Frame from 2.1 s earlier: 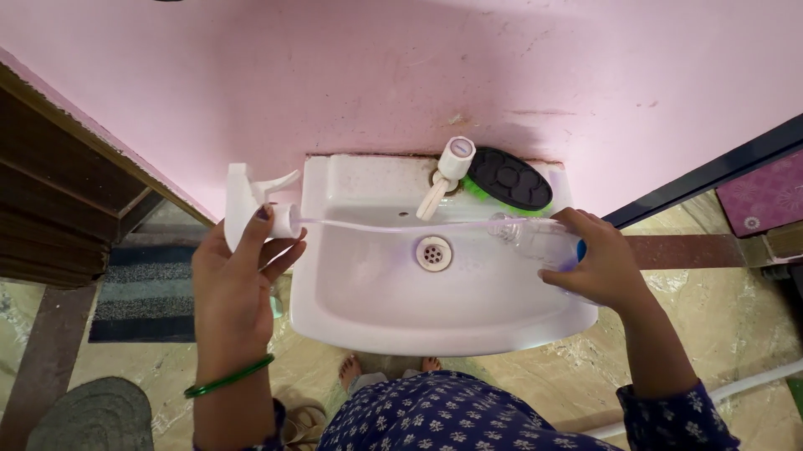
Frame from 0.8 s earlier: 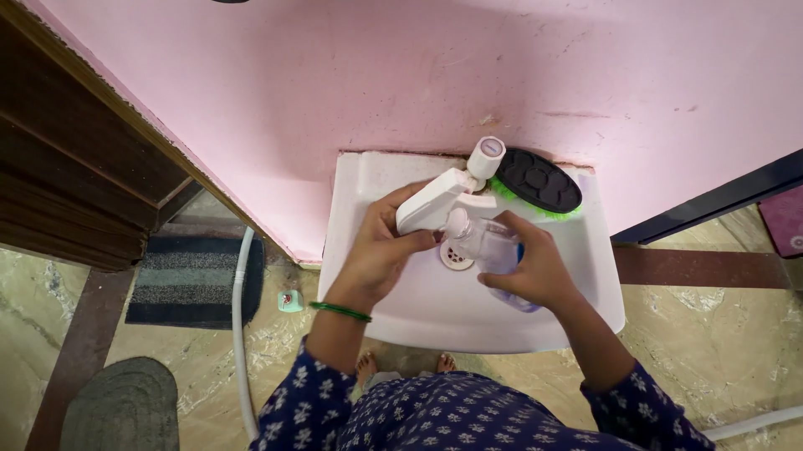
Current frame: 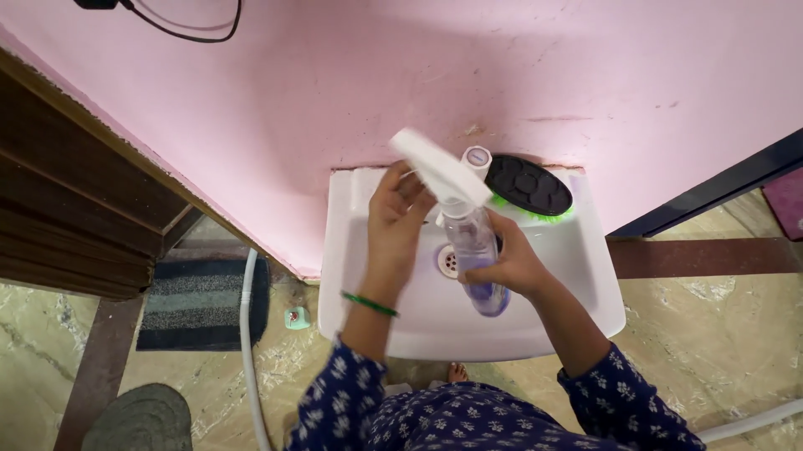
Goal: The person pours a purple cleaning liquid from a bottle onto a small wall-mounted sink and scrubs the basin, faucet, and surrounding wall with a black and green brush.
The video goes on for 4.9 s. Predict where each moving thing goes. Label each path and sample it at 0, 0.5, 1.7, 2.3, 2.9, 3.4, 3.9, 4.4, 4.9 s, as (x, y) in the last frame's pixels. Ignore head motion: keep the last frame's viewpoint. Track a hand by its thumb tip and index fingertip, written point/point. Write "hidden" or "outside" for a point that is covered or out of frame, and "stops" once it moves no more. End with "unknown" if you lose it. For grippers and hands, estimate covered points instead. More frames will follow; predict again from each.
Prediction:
clear plastic cleaner bottle: (477, 259) (480, 239) (450, 247) (468, 280) (461, 259) (456, 265) (460, 270) (417, 224) (264, 279)
white trigger spray head: (442, 169) (428, 160) (468, 167) (505, 204) (476, 182) (472, 181) (465, 190) (443, 159) (303, 227)
left hand: (447, 202)/(443, 162) (453, 242)/(388, 211) (471, 237)/(449, 209) (492, 281)/(488, 247) (484, 252)/(467, 237) (473, 247)/(451, 222) (484, 258)/(464, 229) (449, 227)/(425, 183) (305, 271)/(268, 237)
right hand: (464, 282)/(454, 224) (453, 243)/(468, 200) (475, 217)/(466, 181) (475, 249)/(442, 220) (440, 207)/(452, 207) (442, 205)/(447, 196) (437, 221)/(445, 213) (399, 209)/(407, 193) (252, 268)/(255, 247)

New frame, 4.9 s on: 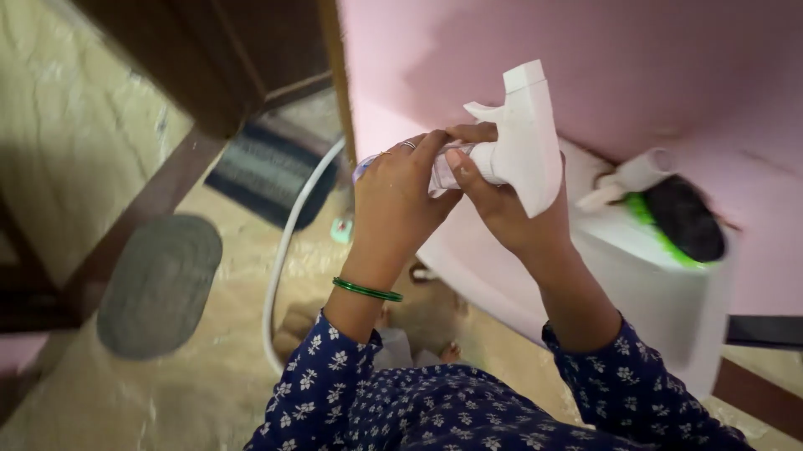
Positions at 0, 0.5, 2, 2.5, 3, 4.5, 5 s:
clear plastic cleaner bottle: (420, 170) (261, 205) (343, 249) (346, 247) (337, 235) hidden hidden
white trigger spray head: (524, 140) (274, 194) (358, 239) (356, 237) (342, 228) hidden hidden
black and green scrub brush: (679, 220) hidden hidden hidden hidden (683, 248) (706, 269)
white swivel faucet: (627, 179) hidden hidden hidden hidden (664, 215) (658, 209)
left hand: (459, 185)/(453, 132) (299, 224)/(286, 190) (357, 253)/(356, 240) (359, 250)/(359, 244) (346, 250)/(342, 235) (650, 239)/(691, 207) (657, 227)/(680, 192)
right hand: (447, 153)/(455, 134) (271, 207)/(281, 184) (356, 250)/(360, 244) (358, 246)/(361, 236) (346, 246)/(349, 225) (641, 262)/(682, 223) (675, 271)/(721, 248)

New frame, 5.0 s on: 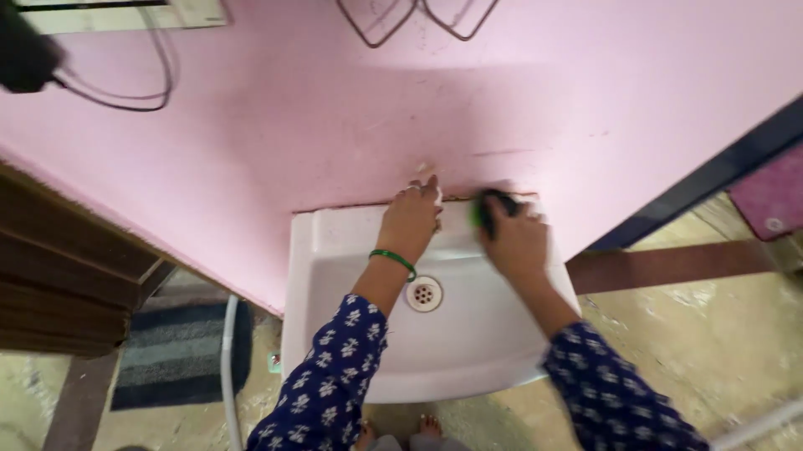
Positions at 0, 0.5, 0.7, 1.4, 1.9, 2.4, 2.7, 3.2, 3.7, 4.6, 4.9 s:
black and green scrub brush: (496, 215) (464, 222) (523, 223) (458, 234) (503, 232) (501, 221) (466, 240) (484, 230) (454, 230) (424, 236) (425, 244)
left hand: (440, 211)/(433, 179) (437, 209)/(429, 177) (432, 212)/(425, 180) (430, 211)/(423, 179) (428, 212)/(420, 178) (427, 208)/(419, 175) (427, 211)/(417, 175) (419, 217)/(414, 174) (420, 216)/(423, 189) (381, 210)/(419, 204) (381, 226)/(418, 221)
right hand: (481, 230)/(491, 195) (463, 240)/(470, 203) (495, 236)/(508, 201) (451, 263)/(454, 214) (490, 254)/(496, 211) (483, 233)/(501, 193) (457, 269)/(460, 221) (467, 257)/(473, 211) (453, 210)/(451, 202) (415, 261)/(417, 210) (415, 266)/(418, 211)

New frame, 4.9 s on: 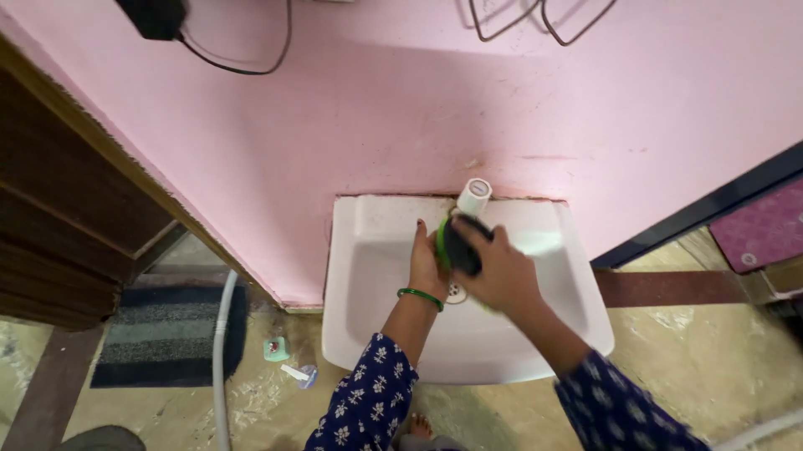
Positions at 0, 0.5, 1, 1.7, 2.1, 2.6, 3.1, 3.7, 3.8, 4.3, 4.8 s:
black and green scrub brush: (465, 247) (475, 262) (528, 299) (432, 223) (433, 207) (432, 205) (432, 221) (428, 201) (430, 209) (377, 208) (411, 198)
left hand: (416, 222)/(453, 221) (436, 227)/(452, 238) (471, 224)/(472, 244) (390, 226)/(406, 219) (413, 216)/(417, 209) (413, 205)/(414, 215) (414, 231)/(414, 230) (413, 218)/(412, 206) (414, 229)/(413, 216) (377, 236)/(365, 220) (405, 218)/(400, 204)
right hand: (454, 267)/(462, 214) (463, 289)/(464, 235) (512, 298)/(530, 256) (420, 250)/(424, 211) (410, 239)/(431, 196) (407, 238)/(420, 201) (408, 247)/(420, 204) (405, 232)/(420, 187) (409, 240)/(422, 196) (364, 235)/(358, 196) (396, 231)/(408, 186)

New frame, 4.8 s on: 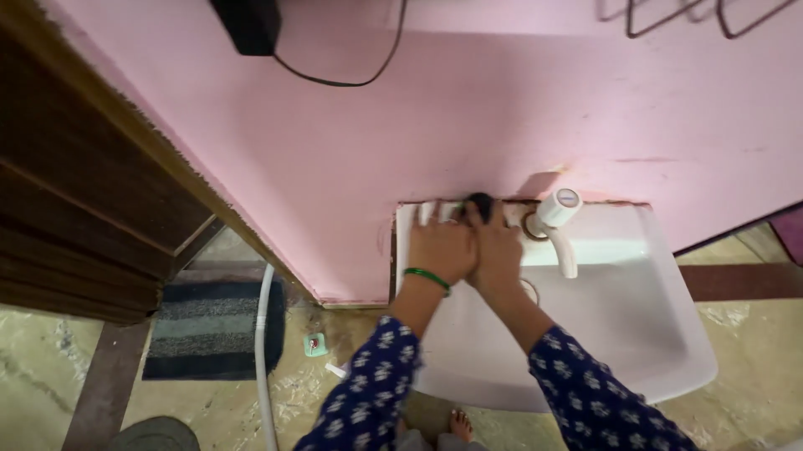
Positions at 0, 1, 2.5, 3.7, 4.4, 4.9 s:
black and green scrub brush: (477, 213) (390, 267) (505, 367) (652, 294) (650, 248) (623, 280)
left hand: (473, 235)/(463, 218) (396, 297)/(383, 263) (495, 406)/(490, 364) (640, 309)/(637, 282) (640, 278)/(627, 258) (600, 317)/(589, 299)
right hand: (460, 248)/(473, 200) (396, 307)/(378, 263) (504, 415)/(498, 354) (652, 327)/(644, 278) (643, 276)/(643, 234) (627, 313)/(606, 269)

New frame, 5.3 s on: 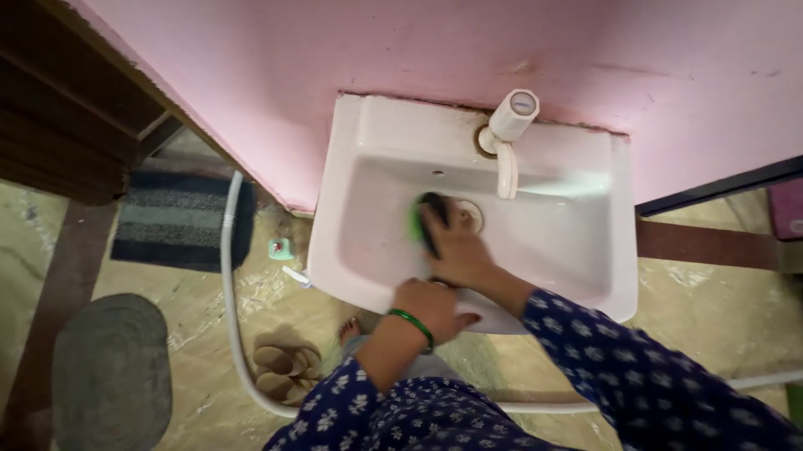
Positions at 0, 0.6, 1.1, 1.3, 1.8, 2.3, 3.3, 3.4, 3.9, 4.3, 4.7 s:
black and green scrub brush: (432, 223) (432, 213) (469, 216) (433, 237) (480, 236) (507, 247) (433, 230) (412, 227) (503, 224) (452, 272) (511, 287)
left hand: (478, 319)/(452, 299) (440, 253)/(457, 206) (495, 233)/(492, 226) (438, 277)/(440, 259) (483, 256)/(485, 249) (505, 263)/(505, 259) (457, 255)/(453, 256) (428, 252)/(427, 235) (512, 251)/(510, 248) (432, 268)/(432, 267) (474, 294)/(472, 299)
right hand: (426, 257)/(423, 203) (439, 255)/(438, 214) (450, 259)/(461, 224) (431, 277)/(439, 237) (483, 279)/(489, 245) (503, 289)/(504, 246) (447, 264)/(444, 238) (426, 272)/(429, 238) (505, 265)/(511, 235) (439, 296)/(441, 275) (480, 296)/(464, 257)

